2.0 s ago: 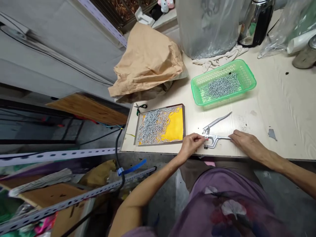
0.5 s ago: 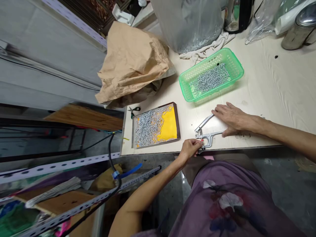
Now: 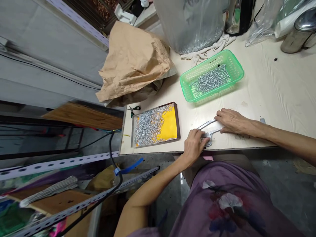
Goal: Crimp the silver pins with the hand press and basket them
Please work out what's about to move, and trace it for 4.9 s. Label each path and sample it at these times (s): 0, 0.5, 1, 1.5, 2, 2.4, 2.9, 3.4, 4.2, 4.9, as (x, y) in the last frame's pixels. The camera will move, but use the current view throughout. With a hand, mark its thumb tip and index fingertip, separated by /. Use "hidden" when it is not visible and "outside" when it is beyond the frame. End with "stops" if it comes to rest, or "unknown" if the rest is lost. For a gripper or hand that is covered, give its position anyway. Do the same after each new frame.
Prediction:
silver hand press pliers: (209, 132) (216, 128) (217, 127) (206, 129) (207, 123) (195, 134) (202, 129) (206, 129) (205, 131) (205, 135)
small silver pin: hidden hidden hidden hidden hidden hidden hidden (194, 130) (199, 137) (200, 142)
left hand: (208, 137)/(205, 133) (217, 133)/(217, 122) (218, 129)/(216, 130) (222, 136)/(226, 130) (225, 153)/(229, 149) (167, 116)/(169, 115) (170, 110)/(172, 112) (192, 129)/(191, 130) (201, 139)/(198, 141) (205, 145)/(199, 147)
right hand: (220, 130)/(218, 123) (223, 129)/(220, 123) (219, 125)/(223, 129) (221, 115)/(223, 114) (197, 136)/(200, 137) (187, 113)/(186, 115) (210, 129)/(210, 129) (218, 133)/(218, 137) (220, 134)/(217, 139) (214, 138)/(207, 118)

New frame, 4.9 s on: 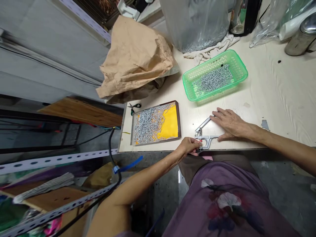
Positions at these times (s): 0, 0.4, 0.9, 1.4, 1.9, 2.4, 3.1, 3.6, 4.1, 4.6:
silver hand press pliers: (207, 134) (206, 135) (215, 133) (217, 130) (203, 131) (208, 122) (199, 131) (205, 131) (206, 134) (206, 135)
left hand: (206, 144)/(200, 146) (201, 141)/(199, 144) (216, 139)/(218, 125) (219, 130)/(214, 131) (226, 142)/(228, 134) (213, 156)/(216, 151) (167, 113)/(169, 114) (198, 137)/(197, 140) (203, 143)/(198, 146) (204, 143)/(198, 146)
right hand: (215, 138)/(208, 118) (216, 135)/(209, 123) (222, 139)/(219, 127) (220, 129)/(221, 131) (220, 115)/(220, 115) (195, 136)/(199, 138) (210, 110)/(211, 111) (221, 136)/(222, 139) (219, 138)/(216, 123) (218, 139)/(211, 119)

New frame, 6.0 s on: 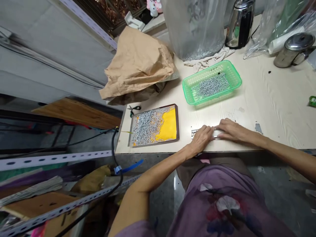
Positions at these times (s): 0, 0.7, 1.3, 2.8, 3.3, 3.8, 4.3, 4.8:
silver hand press pliers: (212, 134) (203, 136) (202, 136) (206, 135) (204, 134) (208, 130) stops
small silver pin: hidden hidden (166, 111) (197, 143) (192, 140) (195, 141) (199, 141) (203, 141)
left hand: (215, 136)/(214, 131) (221, 159)/(228, 156) (165, 113)/(168, 113) (198, 145)/(198, 147) (193, 140)/(193, 141) (210, 150)/(214, 150) (210, 153)/(213, 151) (204, 145)/(205, 145)
right hand: (215, 134)/(215, 131) (197, 139)/(198, 138) (195, 138)/(199, 139) (200, 136)/(199, 136) (189, 122)/(190, 124) (216, 115)/(213, 117) (215, 117)/(212, 119) (214, 124)/(214, 125)

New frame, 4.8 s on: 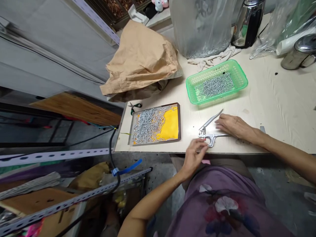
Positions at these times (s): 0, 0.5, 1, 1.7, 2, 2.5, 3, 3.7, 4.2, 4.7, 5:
silver hand press pliers: (211, 133) (211, 133) (211, 133) (210, 134) (210, 134) (217, 130) (220, 132) (208, 135) (201, 137) (204, 134) (207, 134)
left hand: (206, 146)/(207, 146) (206, 139)/(203, 144) (208, 139)/(203, 145) (209, 141)/(204, 146) (202, 140)/(200, 146) (217, 137)/(219, 123) (221, 132)/(218, 133) (236, 149)/(233, 135) (170, 120)/(173, 118) (175, 108)/(177, 110) (170, 110)/(173, 112)
right hand: (217, 125)/(217, 126) (227, 135)/(224, 140) (226, 136)/(223, 140) (221, 138)/(213, 119) (222, 136)/(219, 126) (227, 136)/(222, 124) (223, 131)/(225, 132) (211, 123)/(208, 122) (190, 135)/(189, 136) (210, 103)/(205, 99) (219, 134)/(215, 135)

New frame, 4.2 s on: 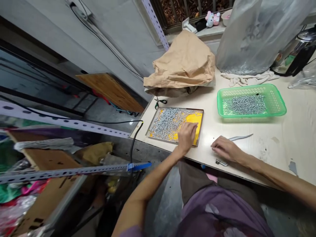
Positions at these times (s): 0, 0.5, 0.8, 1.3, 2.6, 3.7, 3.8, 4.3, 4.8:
silver hand press pliers: (225, 153) (228, 151) (230, 151) (230, 152) (230, 153) (236, 155) (239, 156) (239, 156) (225, 151)
left hand: (196, 126)/(198, 125) (198, 115)/(199, 117) (194, 116)/(195, 118) (221, 155)/(216, 156) (218, 160)/(216, 161) (231, 160)/(239, 145) (235, 161)/(241, 147) (240, 158)/(239, 154) (247, 174)/(250, 164)
right hand: (214, 147)/(211, 148) (243, 123)/(238, 117) (243, 156)/(237, 155) (239, 159)/(235, 159) (235, 161)/(235, 150) (243, 165)/(242, 148) (243, 164)/(243, 152) (244, 157)/(243, 156) (242, 134)/(243, 136)

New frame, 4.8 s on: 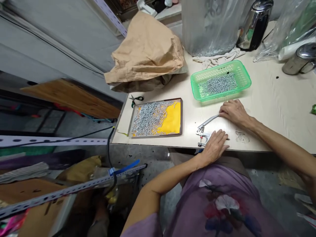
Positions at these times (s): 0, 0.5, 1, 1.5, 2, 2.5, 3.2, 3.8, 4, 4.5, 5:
silver hand press pliers: (207, 132) (203, 132) (205, 132) (207, 132) (209, 132) (209, 133) (208, 134) (214, 133) (215, 134) (218, 133) (210, 130)
left hand: (228, 146)/(230, 137) (231, 151)/(232, 142) (174, 103)/(174, 105) (169, 111)/(173, 113) (205, 140)/(199, 142) (203, 142)/(198, 144) (204, 142)/(200, 145) (214, 139)/(216, 128) (215, 139)/(219, 125) (220, 135)/(214, 134) (220, 137)/(221, 126)
right hand: (219, 112)/(221, 114) (190, 137)/(191, 139) (219, 89)/(215, 85) (224, 133)/(221, 137) (223, 138)/(221, 139) (223, 139)/(223, 142) (218, 138)/(216, 122) (219, 139)/(219, 129) (222, 141)/(219, 129) (221, 133)/(223, 135) (223, 129)/(221, 122)

